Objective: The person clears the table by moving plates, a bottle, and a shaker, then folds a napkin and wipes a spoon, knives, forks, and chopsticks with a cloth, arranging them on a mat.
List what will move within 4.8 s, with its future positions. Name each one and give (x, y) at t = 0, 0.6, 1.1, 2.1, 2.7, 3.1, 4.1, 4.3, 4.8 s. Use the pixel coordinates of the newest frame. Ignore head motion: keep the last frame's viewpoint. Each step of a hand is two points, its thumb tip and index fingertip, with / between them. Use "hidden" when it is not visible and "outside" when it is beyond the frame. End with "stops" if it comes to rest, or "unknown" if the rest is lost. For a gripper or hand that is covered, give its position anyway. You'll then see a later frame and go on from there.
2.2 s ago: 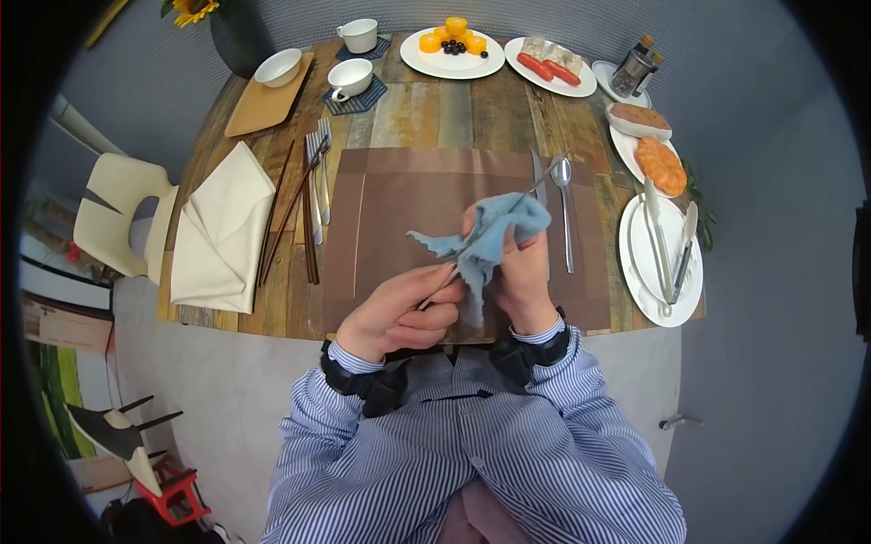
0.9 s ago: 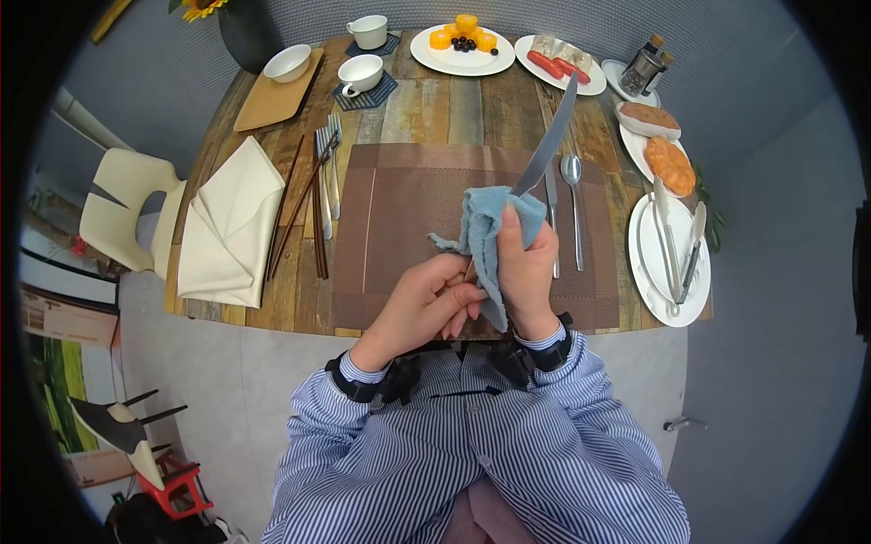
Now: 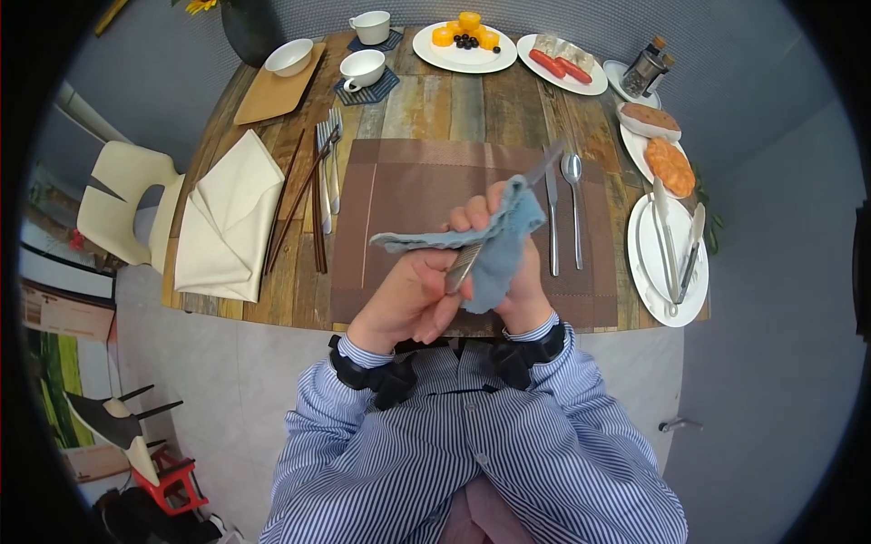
blue cloth: (498, 242) (476, 240) (477, 233) (460, 270) (478, 277) (465, 282) (499, 245) (497, 237) (500, 255)
silver table knife: (506, 211) (500, 201) (497, 189) (464, 214) (464, 222) (457, 213) (478, 205) (510, 211) (495, 201)
left hand: (448, 269)/(471, 287) (446, 261)/(454, 286) (465, 276)/(462, 279) (448, 237)/(445, 226) (457, 229)/(465, 222) (453, 221)/(466, 219) (468, 222)/(471, 234) (482, 241)/(488, 255) (489, 219)/(490, 220)
right hand: (519, 204)/(497, 213) (487, 224)/(468, 214) (496, 203)/(469, 212) (462, 253)/(454, 228) (472, 245)/(455, 243) (466, 270)/(446, 247) (529, 226)/(493, 219) (513, 222)/(479, 216) (503, 242)/(494, 232)

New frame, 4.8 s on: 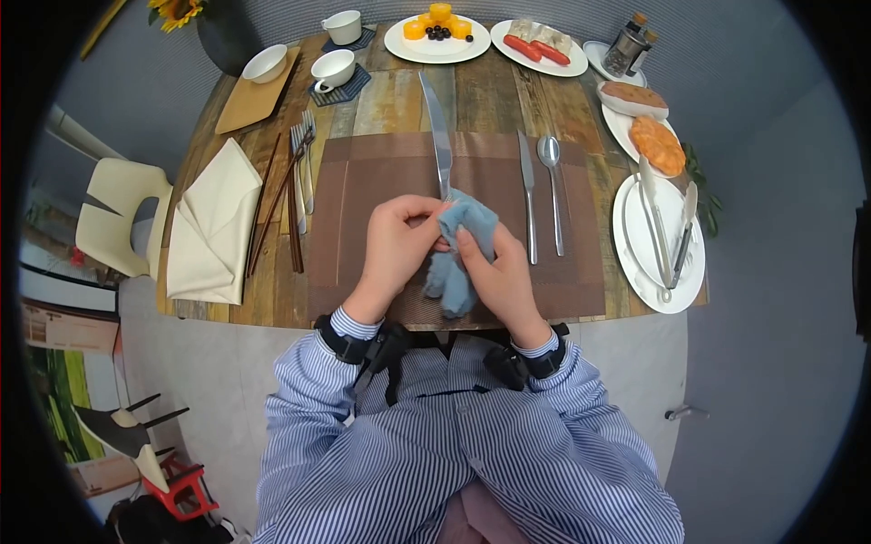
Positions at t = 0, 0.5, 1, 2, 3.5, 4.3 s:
blue cloth: (463, 245) (572, 253) (576, 258) (569, 257) (513, 253) (473, 236)
silver table knife: (445, 188) (495, 199) (504, 199) (505, 200) (502, 165) (502, 165)
large silver fork: (308, 162) (308, 162) (308, 162) (308, 162) (300, 148) (369, 190)
left hand: (449, 208)/(453, 209) (502, 208)/(488, 223) (512, 215)/(486, 231) (515, 216)/(490, 230) (301, 171)/(295, 172) (366, 191)/(369, 201)
right hand: (464, 231)/(457, 220) (568, 243)/(567, 230) (575, 246)/(574, 235) (575, 242)/(567, 235) (521, 209)/(494, 207) (506, 207)/(477, 197)

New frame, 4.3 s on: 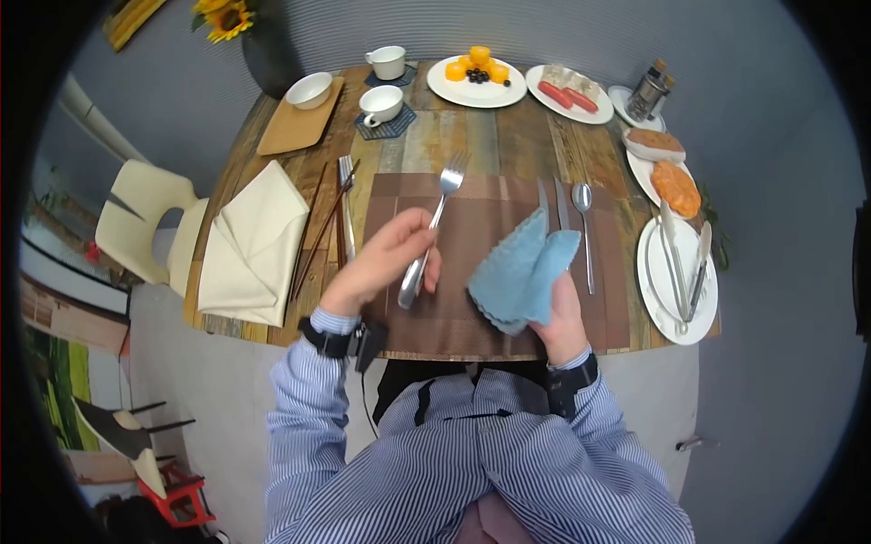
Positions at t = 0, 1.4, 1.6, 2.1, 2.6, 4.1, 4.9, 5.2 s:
blue cloth: (521, 275) (519, 252) (528, 256) (562, 251) (561, 272) (542, 263) (520, 276) (511, 288)
large silver fork: (433, 228) (506, 258) (510, 279) (529, 286) (529, 296) (515, 294) (475, 302) (472, 305)
left hand: (435, 230)/(436, 239) (478, 288)/(474, 276) (487, 299)/(487, 287) (483, 323)/(476, 318) (495, 324)/(491, 321) (493, 326)/(491, 322) (437, 322)/(436, 327) (447, 322)/(449, 316)
right hand: (552, 250)/(526, 240) (540, 245)/(525, 226) (533, 239)/(528, 224) (570, 227)/(564, 218) (587, 245)/(568, 240) (572, 246)/(550, 237) (511, 282)/(523, 259) (509, 297)/(508, 271)

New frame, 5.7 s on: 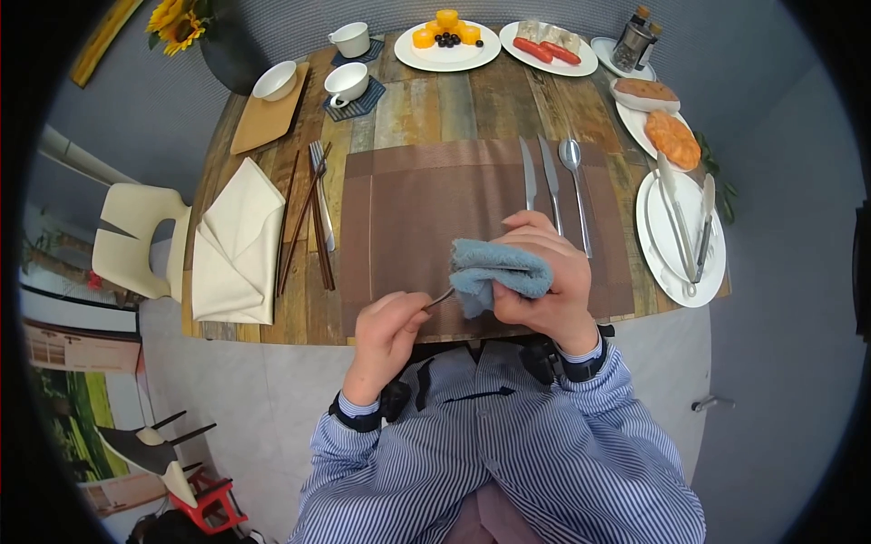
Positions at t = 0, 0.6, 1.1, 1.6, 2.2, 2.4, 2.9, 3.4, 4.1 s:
blue cloth: (495, 271) (494, 269) (515, 260) (498, 265) (503, 261) (498, 257) (503, 253) (499, 249) (457, 261)
large silver fork: (449, 292) (446, 295) (446, 284) (449, 292) (446, 289) (448, 285) (447, 288) (458, 277) (460, 254)
left hand: (429, 312)/(427, 301) (426, 309)/(424, 298) (425, 309)/(423, 298) (432, 308)/(431, 297) (428, 309)/(427, 299) (428, 306)/(427, 296) (430, 308)/(430, 297) (439, 307)/(443, 296) (435, 285)/(450, 300)
right hand: (492, 282)/(490, 251) (495, 278)/(491, 249) (513, 269)/(507, 244) (494, 273)/(492, 248) (509, 262)/(504, 240) (492, 262)/(489, 236) (490, 259)/(490, 239) (506, 233)/(500, 216) (465, 247)/(449, 231)

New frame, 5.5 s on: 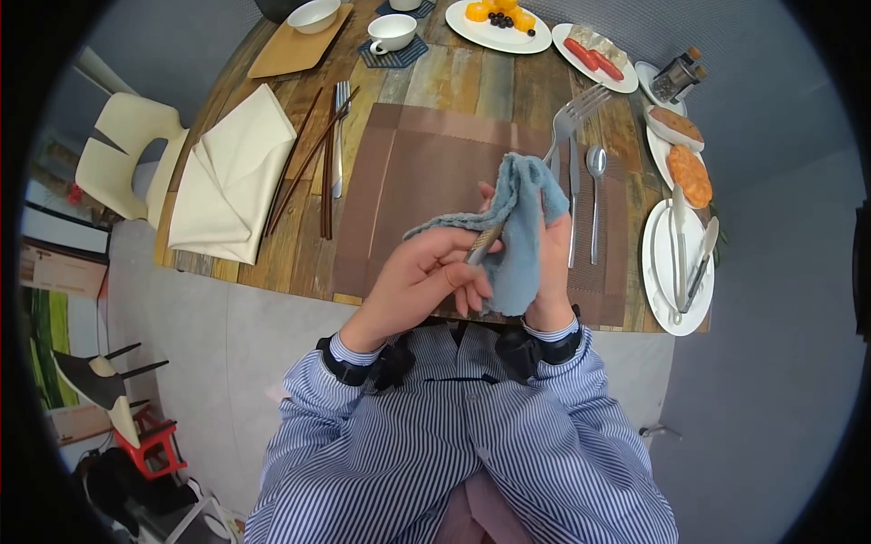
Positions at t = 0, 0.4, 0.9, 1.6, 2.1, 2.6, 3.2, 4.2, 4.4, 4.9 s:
blue cloth: (517, 224) (516, 222) (521, 240) (478, 257) (628, 275) (628, 275) (613, 271) (571, 250) (568, 246) (552, 244)
large silver fork: (528, 184) (530, 173) (539, 157) (469, 158) (540, 202) (545, 196) (543, 196) (530, 189) stops
silver fork: (339, 139) (339, 139) (339, 139) (339, 139) (339, 139) (339, 139) (339, 139) (337, 123) (343, 121) (372, 147)
left hand: (471, 262)/(493, 247) (483, 259)/(488, 254) (462, 186)/(465, 201) (474, 171)/(478, 176) (538, 210)/(522, 205) (541, 208)/(521, 210) (540, 208)/(522, 213) (343, 146)/(334, 142) (348, 143)/(338, 140) (372, 133)/(373, 142)
right hand: (526, 190)/(510, 170) (524, 188)/(504, 172) (534, 203)/(522, 180) (480, 248)/(474, 229) (648, 245)/(640, 232) (654, 248)/(643, 238) (639, 242)/(628, 231) (585, 207)/(562, 197) (592, 227)/(566, 214) (583, 249)/(570, 225)

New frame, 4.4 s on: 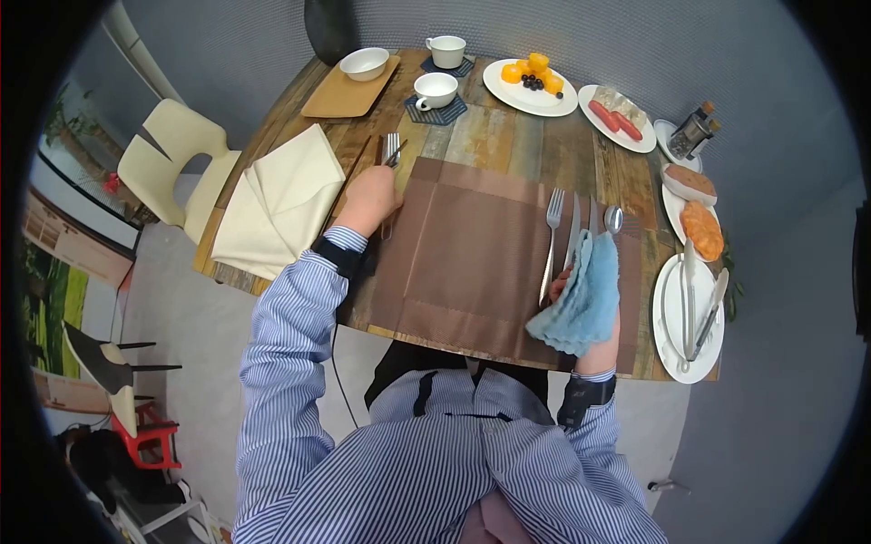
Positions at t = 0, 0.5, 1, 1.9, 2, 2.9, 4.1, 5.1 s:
blue cloth: (582, 296) (569, 295) (545, 275) (552, 267) stops
silver fork: (389, 170) (416, 198) (509, 263) (526, 282) (527, 282) (527, 283) (524, 290) (522, 293)
left hand: (393, 191)/(384, 187) (418, 185)/(419, 193) (499, 284)/(500, 282) (492, 296)/(490, 290) (495, 296)/(490, 289) (496, 302)/(492, 299) (489, 311)/(489, 304) (489, 317)/(489, 310)
right hand: (604, 279)/(582, 267) (596, 299)/(585, 278) (571, 261)/(548, 250) (560, 257)/(564, 242) (567, 256)/(571, 242) (566, 272)/(565, 251) (568, 270)/(573, 249) (559, 271)/(569, 252)

